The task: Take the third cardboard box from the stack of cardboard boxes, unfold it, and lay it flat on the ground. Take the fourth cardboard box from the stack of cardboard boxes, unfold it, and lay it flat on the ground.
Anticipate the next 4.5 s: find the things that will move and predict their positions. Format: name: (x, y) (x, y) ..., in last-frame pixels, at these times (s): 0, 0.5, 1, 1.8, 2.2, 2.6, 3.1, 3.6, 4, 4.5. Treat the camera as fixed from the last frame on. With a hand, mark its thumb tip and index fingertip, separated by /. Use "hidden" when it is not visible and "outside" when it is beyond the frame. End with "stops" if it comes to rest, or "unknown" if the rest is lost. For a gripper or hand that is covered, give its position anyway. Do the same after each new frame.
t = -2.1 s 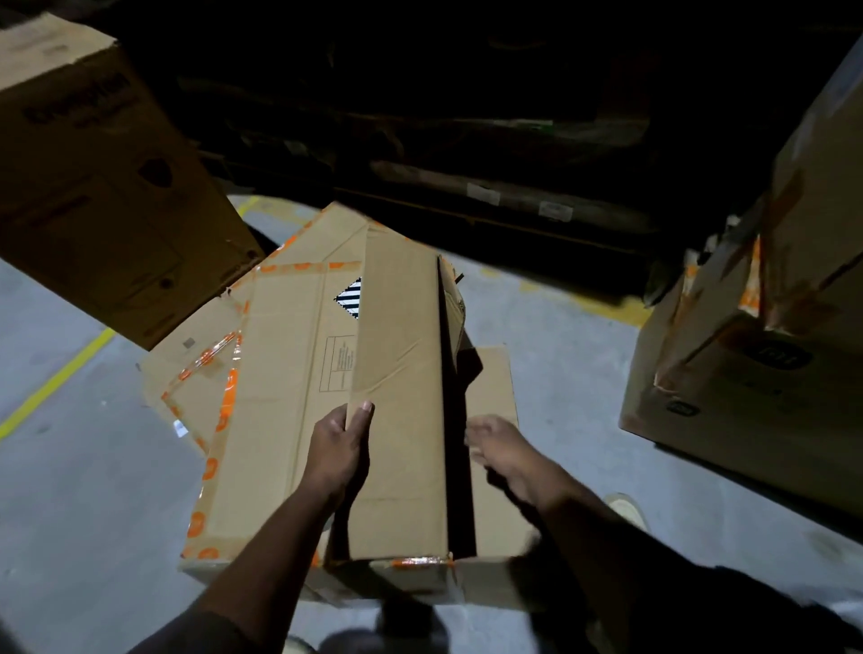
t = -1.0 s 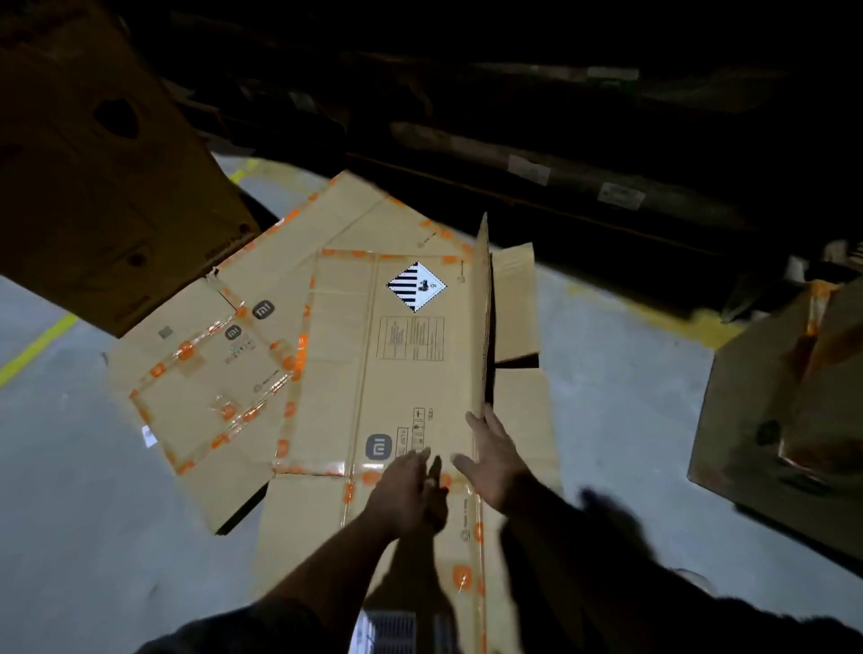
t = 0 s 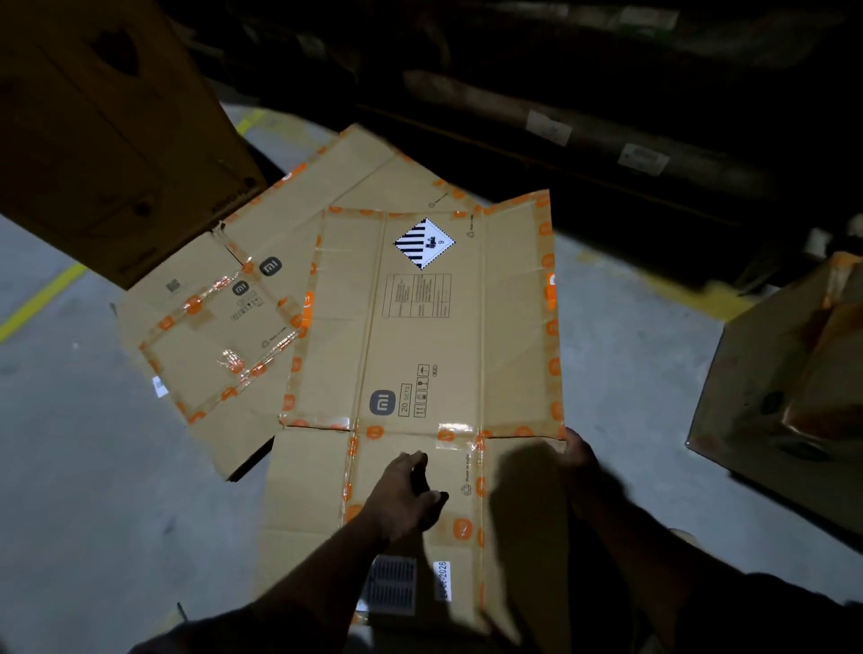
cardboard box with orange tape and hazard label: (418, 425) (410, 427) (374, 414) (217, 257) (282, 275) (279, 267) (257, 280) (209, 380) stops
left hand: (430, 498)/(419, 462) (418, 529)/(379, 507) (288, 564)/(330, 570) (23, 341)/(46, 355) (212, 411)/(213, 416) (194, 419)/(183, 422) (197, 414)/(158, 397) (430, 432)/(338, 309) unknown
right hand: (529, 433)/(543, 429) (533, 397)/(541, 400) (541, 363)/(555, 371) (346, 296)/(367, 308) (329, 342)/(361, 331) (299, 343)/(334, 330) (302, 361)/(333, 335) (529, 415)/(589, 295) unknown

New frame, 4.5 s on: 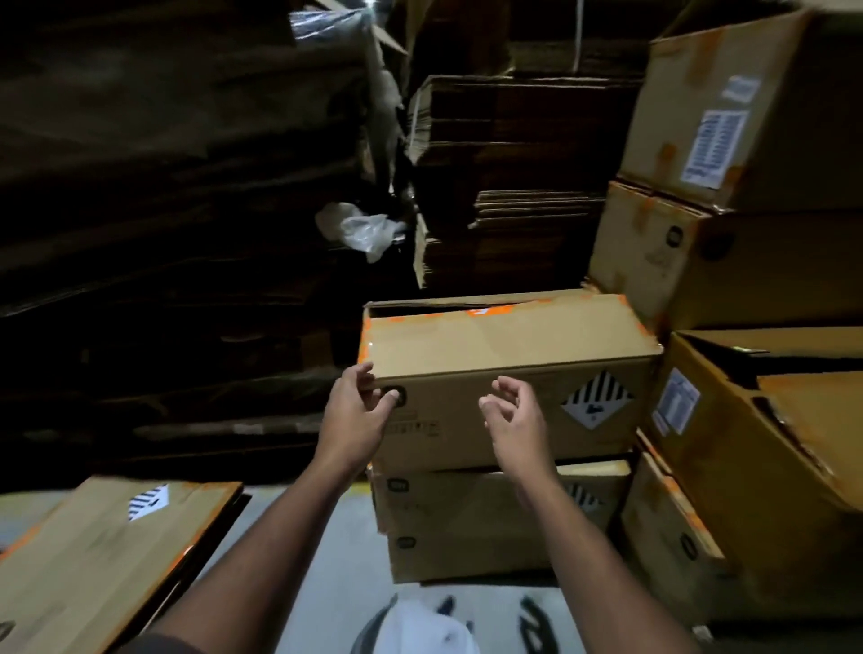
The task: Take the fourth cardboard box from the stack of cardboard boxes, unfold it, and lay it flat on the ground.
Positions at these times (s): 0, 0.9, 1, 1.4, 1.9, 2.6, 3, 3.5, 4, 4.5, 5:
cardboard box with orange tape and hazard label: (506, 378) (504, 374) (505, 369) (518, 382) (507, 400) (513, 397) (477, 398) (387, 406) (218, 465) (129, 609) outside
left hand: (393, 387)/(369, 358) (360, 357)/(361, 372) (370, 354)/(366, 374) (387, 394)/(385, 409) (380, 408)/(382, 427) (371, 339)/(378, 353) (336, 351)/(338, 368) (221, 384)/(231, 400) outside outside outside
right hand: (486, 397)/(497, 378) (522, 394)/(549, 387) (514, 394)/(540, 386) (505, 399)/(552, 394) (517, 405)/(561, 412) (534, 456)/(514, 459) (522, 451)/(494, 464) (450, 451)/(419, 464) (326, 474)/(340, 483) (237, 566)/(274, 551) (204, 616)/(252, 574)

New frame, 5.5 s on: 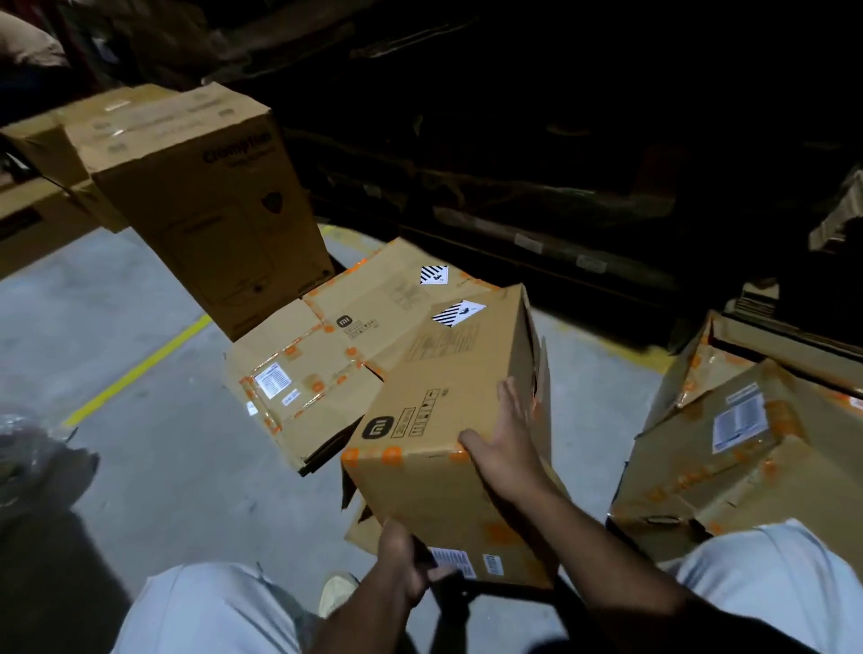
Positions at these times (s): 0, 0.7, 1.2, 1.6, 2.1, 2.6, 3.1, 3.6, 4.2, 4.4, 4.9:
cardboard box with orange tape and hazard label: (452, 432) (452, 414) (436, 410) (437, 409) (458, 421) (447, 429) (448, 428) (440, 429) (450, 419) (447, 420) (470, 428)
left hand: (405, 497)/(436, 513) (442, 481)/(402, 455) (389, 447)/(371, 451) (350, 477)/(362, 491) (469, 519)/(423, 475) (440, 516)/(384, 476) (385, 452)/(375, 463) (353, 401)/(336, 410) (361, 408)/(344, 419) (369, 401)/(351, 409) (365, 414)/(364, 423)
right hand: (463, 429)/(504, 376) (451, 464)/(450, 422) (455, 468)/(475, 443) (449, 452)/(452, 440) (462, 487)/(464, 461) (438, 493)/(438, 473) (427, 463)/(433, 445) (408, 453)/(411, 433) (431, 539)/(410, 519) (425, 534)/(407, 526) (484, 479)/(505, 461)

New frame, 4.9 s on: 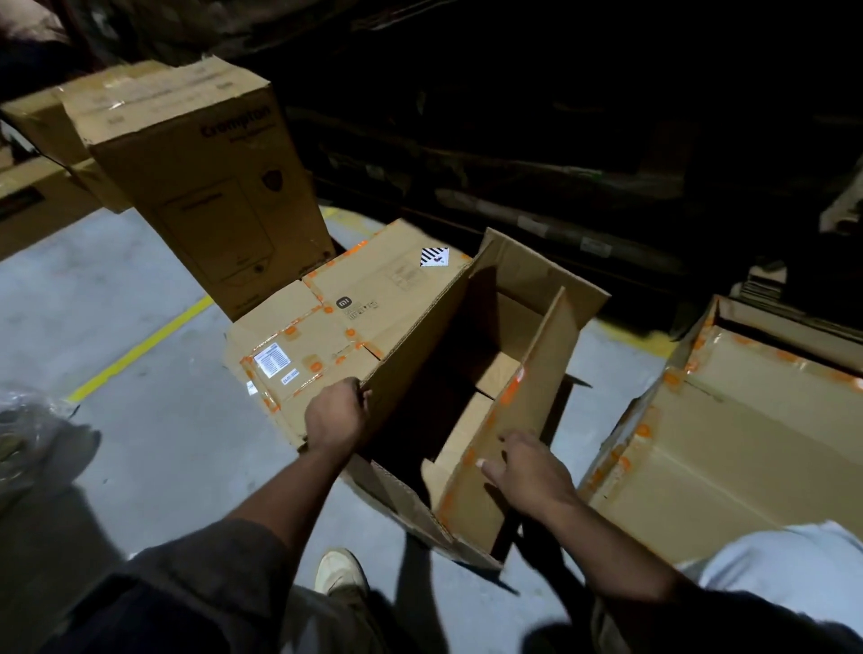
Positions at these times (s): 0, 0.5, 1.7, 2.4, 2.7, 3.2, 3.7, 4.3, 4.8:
cardboard box with orange tape and hazard label: (465, 405) (456, 393) (458, 400) (420, 394) (425, 403) (422, 366) (417, 347) (411, 340) (431, 341)
left hand: (360, 389)/(359, 398) (424, 457)/(422, 432) (349, 403)/(359, 409) (481, 472)/(438, 409) (465, 481)/(421, 410) (470, 443)/(457, 404) (337, 358)/(328, 370) (322, 361)/(338, 357) (340, 345)/(366, 347)
right hand: (478, 455)/(500, 438) (458, 466)/(424, 437) (534, 386)/(585, 370) (506, 418)/(502, 414) (505, 437)/(501, 485) (510, 361)/(508, 359) (460, 340)/(452, 334) (410, 402)/(414, 364) (400, 451)/(407, 461)

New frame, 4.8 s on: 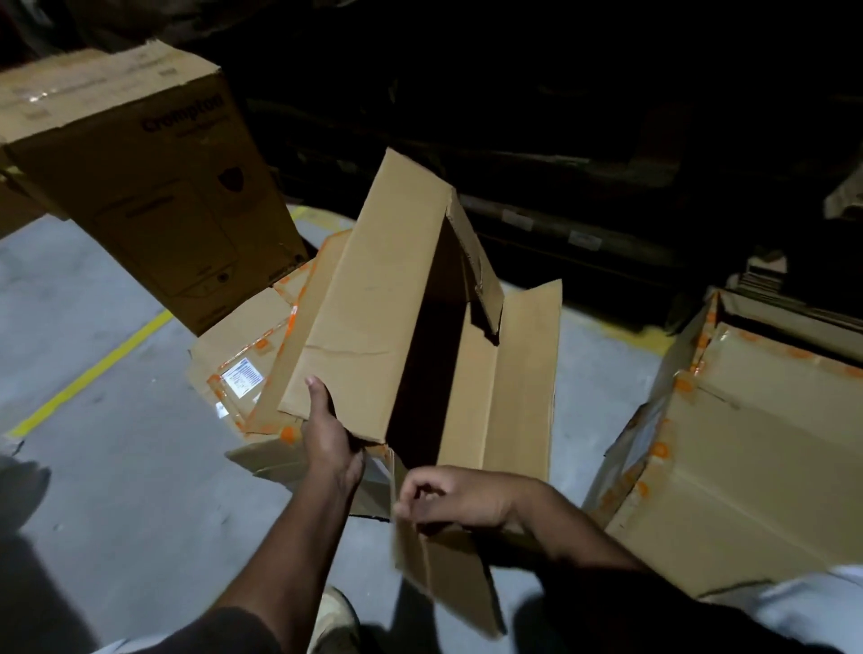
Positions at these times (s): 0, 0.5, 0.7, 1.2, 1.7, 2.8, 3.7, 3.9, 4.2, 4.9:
cardboard box with orange tape and hazard label: (418, 364) (419, 368) (414, 370) (417, 373) (421, 368) (436, 355) (462, 399) (447, 393) (414, 365) (374, 319)
left hand: (312, 374)/(343, 372) (341, 385)/(372, 379) (353, 386)/(380, 377) (360, 390)/(385, 383) (386, 361)/(417, 381) (376, 419)/(398, 455) (366, 445)/(351, 470) (344, 440)/(338, 458) (288, 440)/(288, 458) (200, 423)/(214, 435)
right hand: (388, 505)/(398, 512) (484, 320)/(485, 313) (489, 294)/(490, 286) (516, 261)/(537, 246) (439, 464)/(437, 458) (509, 348)/(496, 362) (493, 461)/(528, 442) (488, 433)/(516, 466) (524, 436)/(505, 436) (466, 321)/(489, 328)

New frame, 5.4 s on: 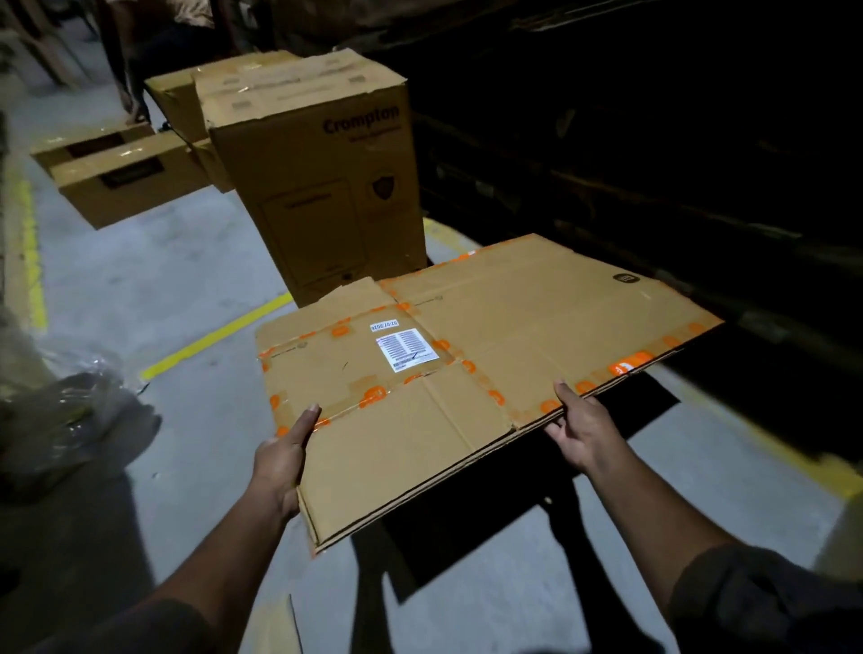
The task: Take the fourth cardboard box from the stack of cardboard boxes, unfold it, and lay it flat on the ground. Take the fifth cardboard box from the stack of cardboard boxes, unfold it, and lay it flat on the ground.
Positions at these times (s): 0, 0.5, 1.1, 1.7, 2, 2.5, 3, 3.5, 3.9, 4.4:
cardboard box with orange tape and hazard label: (458, 357) (441, 338) (453, 362) (449, 352) (456, 339) stops
left hand: (324, 407)/(323, 427) (337, 368)/(339, 391) (374, 434)/(356, 421) (417, 405)/(395, 378) (528, 412)/(505, 377) outside outside outside outside outside/(858, 549)
right hand: (554, 379)/(567, 392) (495, 353)/(512, 359) (466, 414)/(471, 412) (483, 397)/(495, 387) (578, 418)/(581, 402) outside outside outside outside unknown

